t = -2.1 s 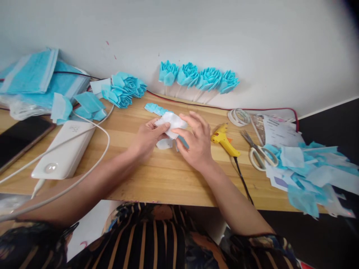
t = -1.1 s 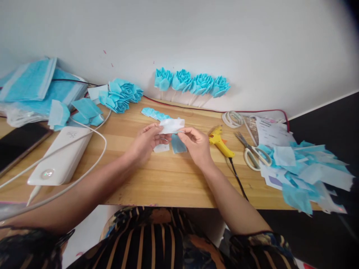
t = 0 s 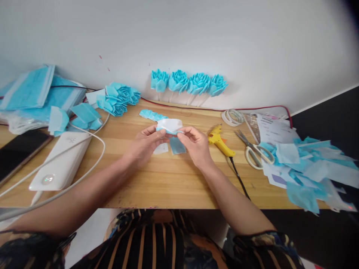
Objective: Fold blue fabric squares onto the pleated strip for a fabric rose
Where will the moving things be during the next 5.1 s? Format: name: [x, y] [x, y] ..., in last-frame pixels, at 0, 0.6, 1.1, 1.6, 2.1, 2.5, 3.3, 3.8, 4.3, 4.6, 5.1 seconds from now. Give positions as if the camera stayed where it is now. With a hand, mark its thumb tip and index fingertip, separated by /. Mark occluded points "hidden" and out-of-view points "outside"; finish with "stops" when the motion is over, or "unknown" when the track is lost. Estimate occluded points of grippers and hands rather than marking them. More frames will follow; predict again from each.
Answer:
blue and white fabric square: [169, 126] [169, 127] [174, 132] [170, 130] [167, 132] [168, 130] [169, 131] [172, 133] [175, 134] [176, 140] [173, 142]
left hand: [169, 129]/[169, 128] [167, 130]/[165, 127] [168, 133]/[168, 124] [171, 133]/[170, 139] [169, 133]/[167, 137] [167, 134]/[164, 144] [171, 138]/[166, 143] [171, 140]/[166, 144] [171, 140]/[168, 149] [172, 143]/[167, 153] [170, 140]/[168, 149]
right hand: [177, 134]/[177, 135] [177, 134]/[180, 119] [173, 137]/[174, 122] [173, 137]/[172, 123] [178, 140]/[168, 134] [173, 140]/[170, 142] [175, 137]/[173, 125] [172, 142]/[170, 124] [172, 140]/[171, 130] [173, 140]/[176, 139] [175, 140]/[174, 139]

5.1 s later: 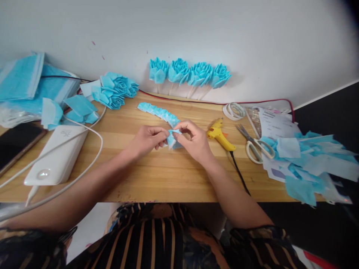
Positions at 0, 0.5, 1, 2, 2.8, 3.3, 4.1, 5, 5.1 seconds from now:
right hand: [175, 133]/[174, 133] [176, 131]/[176, 129] [177, 133]/[174, 133] [176, 132]/[174, 130] [178, 132]/[172, 135] [181, 129]/[175, 120] [171, 137]/[173, 137] [181, 127]/[174, 119] [180, 126]/[173, 120]

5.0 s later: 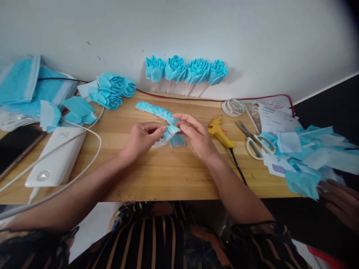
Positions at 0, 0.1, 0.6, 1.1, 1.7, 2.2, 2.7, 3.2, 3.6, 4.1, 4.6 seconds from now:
blue and white fabric square: [171, 132] [171, 132] [171, 132] [171, 131] [172, 130] [167, 129] [166, 127] [164, 126] [163, 125] [164, 126] [167, 125]
left hand: [168, 128]/[164, 138] [167, 128]/[164, 139] [167, 128]/[164, 139] [167, 130]/[164, 138] [173, 134]/[168, 137] [166, 129]/[162, 134] [165, 125]/[159, 132] [163, 123]/[159, 130] [162, 121]/[157, 128] [163, 124]/[158, 132] [165, 125]/[160, 128]
right hand: [178, 125]/[171, 118] [178, 124]/[170, 119] [171, 133]/[168, 122] [168, 137]/[165, 123] [170, 136]/[166, 121] [170, 135]/[165, 120] [182, 120]/[177, 115] [184, 119]/[178, 117] [231, 122]/[224, 118] [259, 116]/[252, 110] [244, 106]/[239, 107]

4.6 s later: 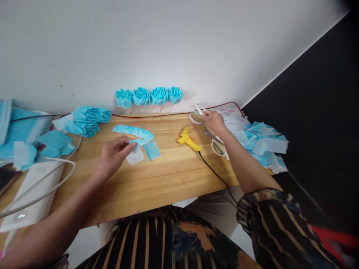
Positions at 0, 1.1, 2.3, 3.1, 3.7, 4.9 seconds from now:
blue and white fabric square: [139, 143] [154, 153] [160, 158] [160, 157] [167, 140] [154, 150]
thin roll of white tape: [199, 112] [159, 139] [162, 142] [161, 145] [168, 130] [169, 134]
white-handled scissors: [214, 140] [214, 139] [182, 147] [179, 149] [188, 172] [180, 171]
left hand: [137, 144]/[133, 147] [151, 151]/[150, 155] [156, 159]/[157, 160] [156, 158]/[155, 162] [163, 141]/[161, 144] [152, 146]/[148, 152]
right hand: [203, 116]/[201, 117] [215, 139]/[214, 137] [180, 164]/[176, 143] [181, 160]/[178, 149] [197, 176]/[190, 170] [177, 163]/[177, 168]

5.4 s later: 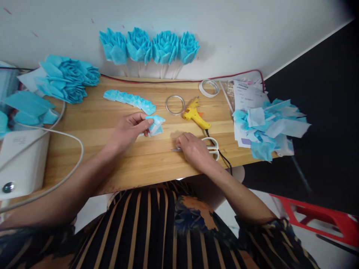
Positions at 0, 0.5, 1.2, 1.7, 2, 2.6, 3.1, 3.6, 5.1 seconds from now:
blue and white fabric square: [156, 124] [157, 125] [157, 126] [161, 132] [181, 168] [186, 167] [188, 169] [185, 172] [156, 125]
white-handled scissors: [190, 150] [190, 150] [190, 150] [189, 155] [185, 136] [180, 137] [180, 139] [190, 133] [190, 133]
yellow glue gun: [194, 114] [194, 114] [194, 114] [194, 114] [194, 114] [194, 114] [194, 114] [194, 112] [216, 114]
small piece of white tape: [178, 148] [181, 146] [173, 149] [171, 150] [182, 120] [174, 121] [173, 123] [173, 124] [183, 120]
left hand: [153, 120]/[149, 128] [155, 121]/[150, 129] [156, 123]/[151, 130] [161, 130]/[155, 136] [179, 166]/[178, 168] [186, 167]/[182, 170] [186, 168]/[184, 172] [183, 169]/[182, 173] [157, 123]/[152, 128]
right hand: [179, 142]/[178, 146] [183, 141]/[183, 147] [187, 140]/[180, 141] [200, 158]/[193, 143] [192, 145]/[190, 132] [188, 144]/[182, 134] [188, 147]/[181, 139] [204, 133]/[197, 123] [188, 116]/[186, 118]

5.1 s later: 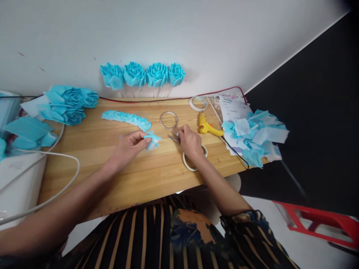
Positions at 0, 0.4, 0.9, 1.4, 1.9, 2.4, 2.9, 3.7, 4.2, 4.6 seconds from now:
blue and white fabric square: [153, 141] [151, 140] [150, 140] [150, 140] [150, 140] [149, 138] stops
small piece of white tape: [177, 134] [173, 127] [162, 111] [157, 110] [156, 115] [161, 111] [147, 136] [156, 113] [159, 111] [155, 113]
left hand: [153, 139]/[149, 144] [149, 136]/[145, 144] [152, 138]/[146, 144] [152, 139]/[146, 144] [151, 138]/[147, 143] [150, 136]/[145, 142] [146, 134]/[143, 142] [147, 134]/[144, 140] [148, 134]/[145, 141] [150, 138]/[146, 142]
right hand: [181, 130]/[180, 132] [188, 124]/[184, 124] [154, 139]/[165, 110] [150, 138]/[160, 110] [152, 137]/[159, 113] [155, 141]/[161, 113] [151, 145]/[140, 143] [150, 139]/[159, 115] [150, 138]/[163, 110] [150, 139]/[160, 111]

